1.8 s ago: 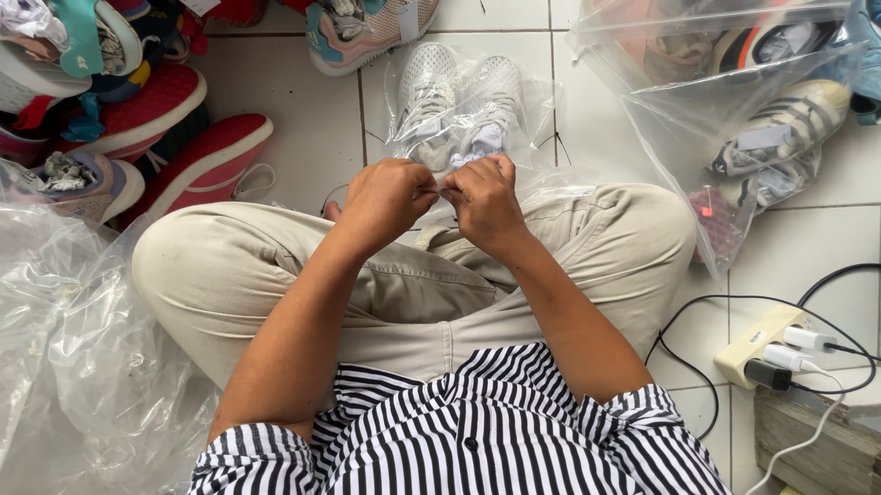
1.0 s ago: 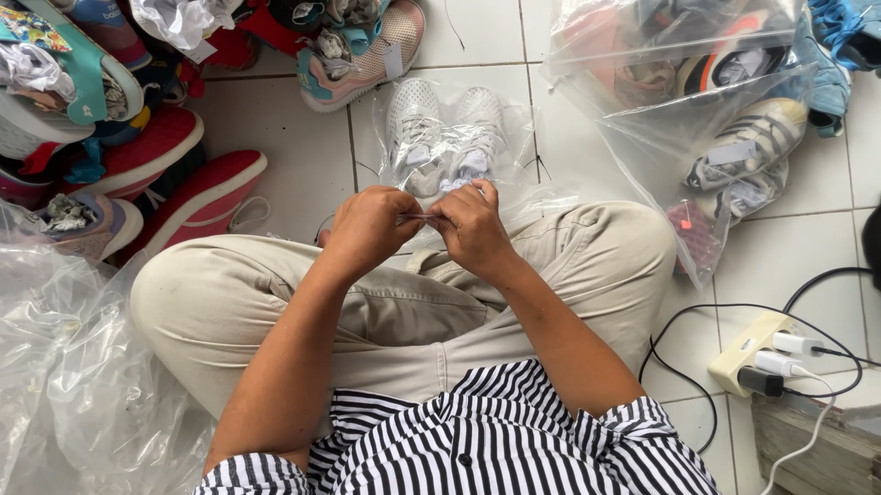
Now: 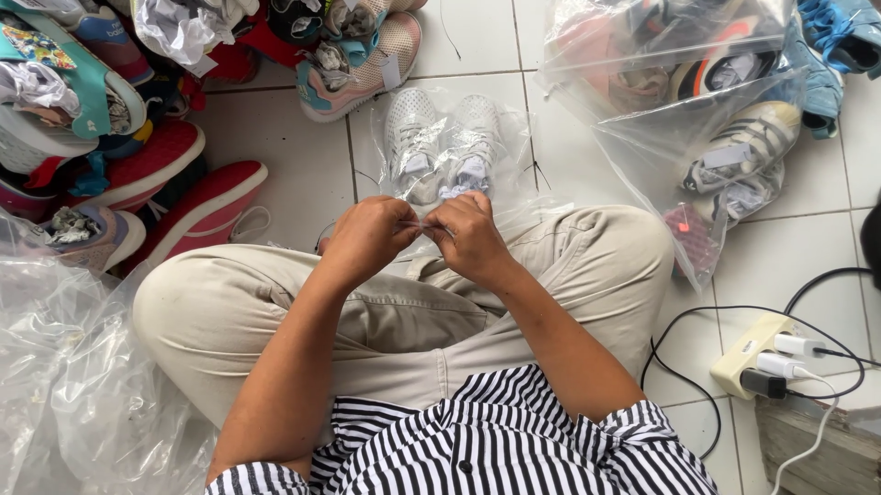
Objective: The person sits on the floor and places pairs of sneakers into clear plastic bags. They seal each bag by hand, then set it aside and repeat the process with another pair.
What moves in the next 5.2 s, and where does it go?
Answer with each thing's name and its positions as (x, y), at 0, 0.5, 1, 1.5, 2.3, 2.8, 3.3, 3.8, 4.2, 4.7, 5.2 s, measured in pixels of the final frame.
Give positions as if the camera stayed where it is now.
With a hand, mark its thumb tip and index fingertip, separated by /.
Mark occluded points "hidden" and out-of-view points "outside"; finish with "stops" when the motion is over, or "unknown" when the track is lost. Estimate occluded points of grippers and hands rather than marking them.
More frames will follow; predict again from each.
left hand: (412, 233)/(411, 228) (404, 229)/(400, 225) (407, 233)/(401, 233) (412, 233)/(405, 234) (413, 235)/(411, 237) (429, 236)/(429, 232) (444, 237)/(436, 230) (444, 235)/(439, 225) (446, 228)/(443, 227) (442, 224)/(437, 224) (470, 220)/(467, 220)
right hand: (420, 229)/(425, 228) (428, 228)/(429, 225) (419, 231)/(425, 232) (418, 233)/(424, 231) (428, 240)/(432, 234) (438, 233)/(446, 232) (449, 233)/(453, 231) (459, 223)/(468, 224) (461, 226)/(468, 222) (483, 222)/(490, 218) (482, 217)/(489, 215)

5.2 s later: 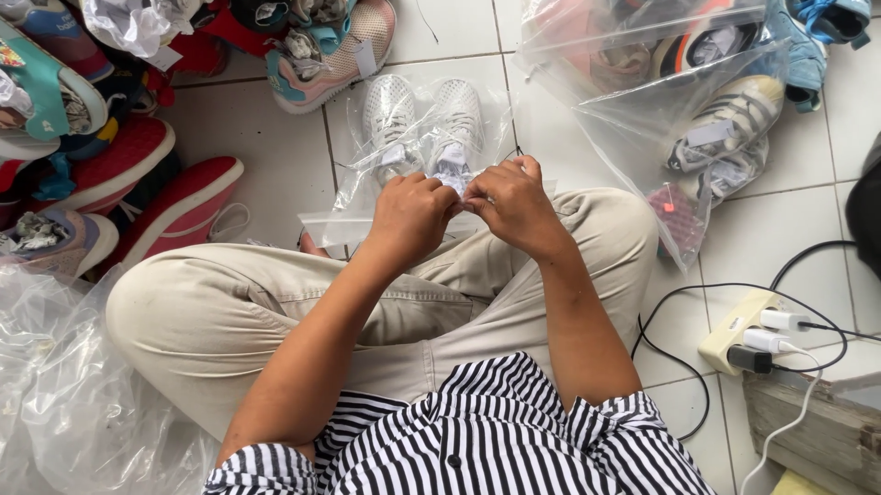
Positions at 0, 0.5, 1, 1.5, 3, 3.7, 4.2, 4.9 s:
clear plastic zip bag: (427, 158) (423, 159) (424, 160) (422, 164) outside (746, 8) (744, 16) (744, 16)
white perforated sneaker: (392, 128) (392, 128) (392, 128) (392, 128) outside outside outside outside
white perforated sneaker: (453, 132) (453, 132) (453, 132) (453, 132) outside outside outside outside
left hand: (452, 208)/(449, 208) (438, 201)/(433, 202) (436, 200)/(430, 202) (495, 196)/(489, 196) outside (660, 64)/(668, 63) outside outside
right hand: (463, 205)/(471, 202) (496, 192)/(506, 187) (519, 187)/(517, 182) (538, 183)/(542, 162) outside (822, 111)/(847, 106) outside outside

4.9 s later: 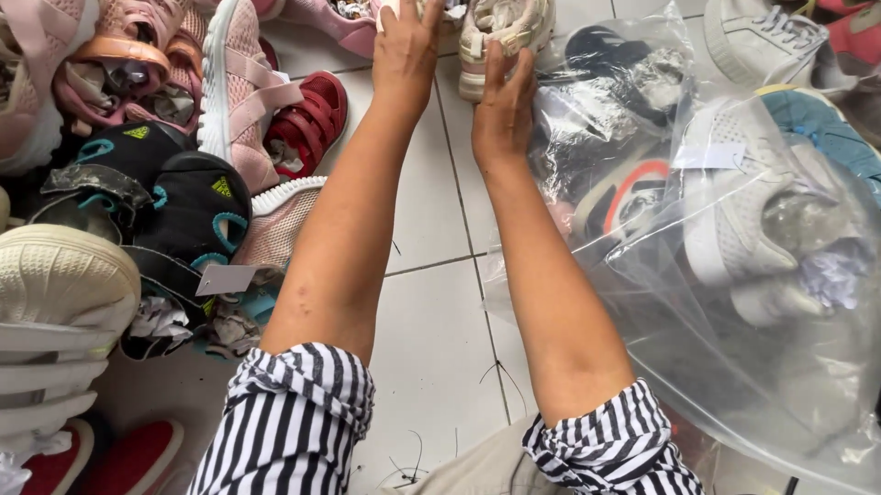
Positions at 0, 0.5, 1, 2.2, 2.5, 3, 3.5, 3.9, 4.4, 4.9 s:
clear plastic zip bag: hidden hidden hidden outside outside (400, 471) (463, 459) (421, 429) (370, 329) (382, 314)
cream and pink sneaker with tag: (402, 14) (418, 48) (387, 255) (389, 267) stops
cream and pink sneaker: (502, 34) (489, 68) (464, 259) (456, 253) stops
left hand: (406, 35)/outside (412, 93)/(416, 61) (388, 310)/(389, 314) outside outside outside (334, 411)/(333, 402) (164, 382)/(149, 370) (411, 467)/(392, 435) (371, 426)/(369, 425)
right hand: (495, 103)/(495, 42) (470, 144)/(498, 87) (441, 336)/(466, 320) outside outside (501, 433)/(517, 392) (592, 464)/(582, 452) (574, 454)/(590, 450) (456, 411)/(463, 408) (420, 442)/(444, 398)

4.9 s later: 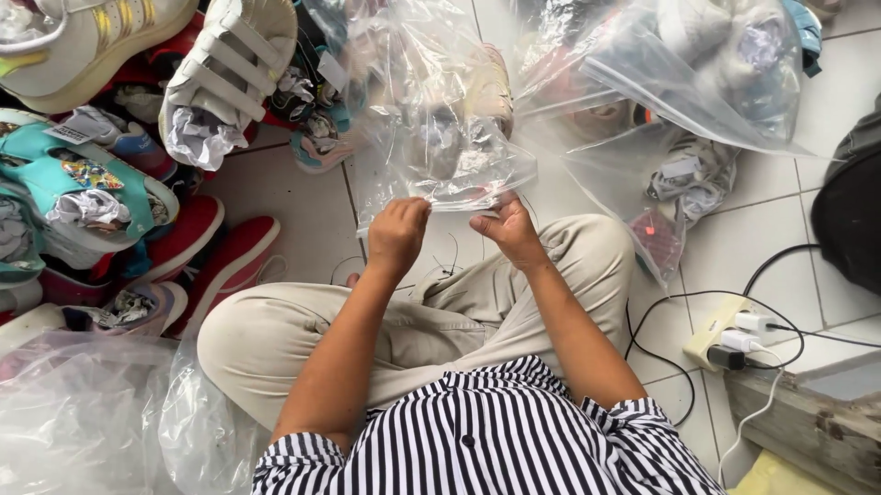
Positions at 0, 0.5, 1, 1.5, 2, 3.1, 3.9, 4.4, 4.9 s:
clear plastic zip bag: (440, 117) (442, 114) (430, 138) (501, 180) (515, 222) (499, 300) (497, 239) (507, 228) (496, 235)
cream and pink sneaker with tag: (438, 113) (438, 113) (438, 113) (438, 113) (438, 113) (438, 113) (438, 113) (438, 108) (470, 116)
cream and pink sneaker: (487, 107) (484, 109) (535, 246) (576, 312) (530, 210) (489, 235) (492, 181) stops
left hand: (430, 209)/(429, 208) (417, 201)/(425, 192) (411, 199)/(418, 198) (480, 213)/(481, 212) (534, 313)/(533, 307) (481, 350)/(485, 323) (432, 294)/(450, 279) (433, 295)/(447, 282) (451, 305)/(454, 273)
right hand: (466, 221)/(482, 194) (461, 189)/(482, 164) (560, 301)/(575, 269) (641, 401)/(653, 364) (538, 296)/(556, 280) (490, 264)/(505, 245) (431, 180)/(435, 171) (412, 162)/(428, 151) (523, 148)/(525, 129)

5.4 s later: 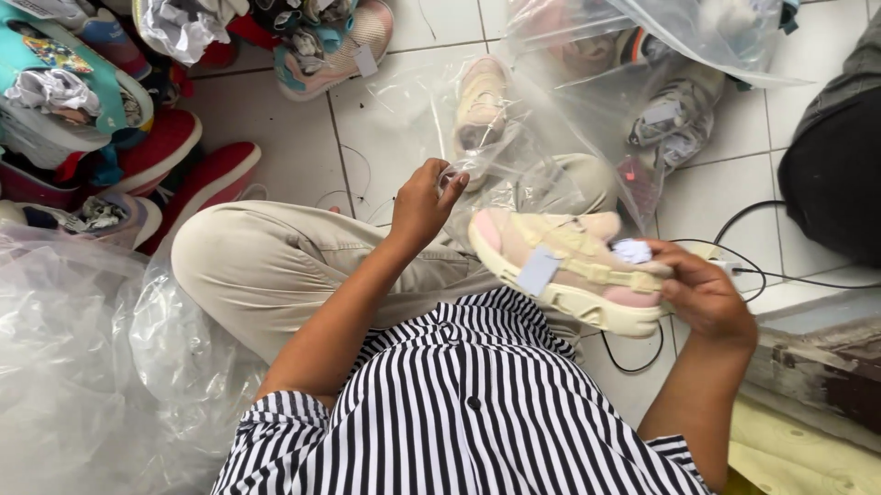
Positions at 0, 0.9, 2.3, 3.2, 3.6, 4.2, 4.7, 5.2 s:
clear plastic zip bag: (482, 151) (476, 154) (463, 144) (463, 162) (463, 157) (490, 172) (457, 134) (440, 150)
cream and pink sneaker with tag: (567, 268) (432, 152) (412, 122) (412, 122) (412, 122) (436, 219) (419, 124) (418, 129)
cream and pink sneaker: (480, 113) (480, 113) (466, 98) (466, 96) (466, 96) (500, 199) (481, 119) (472, 126)
left hand: (464, 178)/(447, 177) (461, 228)/(469, 224) (446, 228)/(441, 223) (411, 246)/(398, 211) (413, 231)/(405, 198) (333, 132)/(348, 118) (351, 163)/(366, 168) (340, 186)/(338, 173)
right hand: (659, 284)/(642, 262) (454, 192)/(461, 176) (505, 129)/(484, 126) (551, 197)/(554, 176) (559, 216)/(547, 193) (661, 111)/(661, 113) (558, 151)/(559, 157) (521, 182)/(522, 178)

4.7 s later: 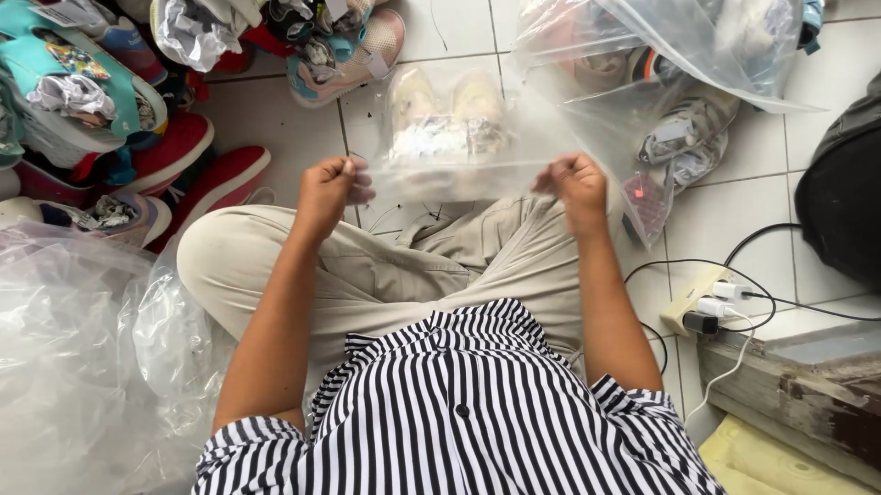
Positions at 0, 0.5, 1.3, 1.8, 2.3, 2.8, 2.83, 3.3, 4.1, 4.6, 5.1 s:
clear plastic zip bag: (454, 138) (440, 153) (436, 159) stops
left hand: (348, 163)/(364, 168) (339, 185)/(338, 172) (505, 201)/(501, 201) (506, 202)/(502, 200) (505, 202)/(501, 199) (506, 199)/(502, 199) (506, 199)/(502, 198) (506, 200)/(502, 199) (501, 202)/(498, 198) (492, 206)/(487, 204) (491, 207)/(488, 202)
right hand: (556, 158)/(556, 164) (519, 188)/(521, 184) (514, 196)/(516, 194) (515, 197)/(516, 197) (516, 196)/(516, 197) (518, 192)/(516, 196) (518, 192)/(516, 196) (515, 196)/(516, 197) (515, 193)/(517, 197) (503, 203)/(505, 199) (502, 203)/(506, 202)

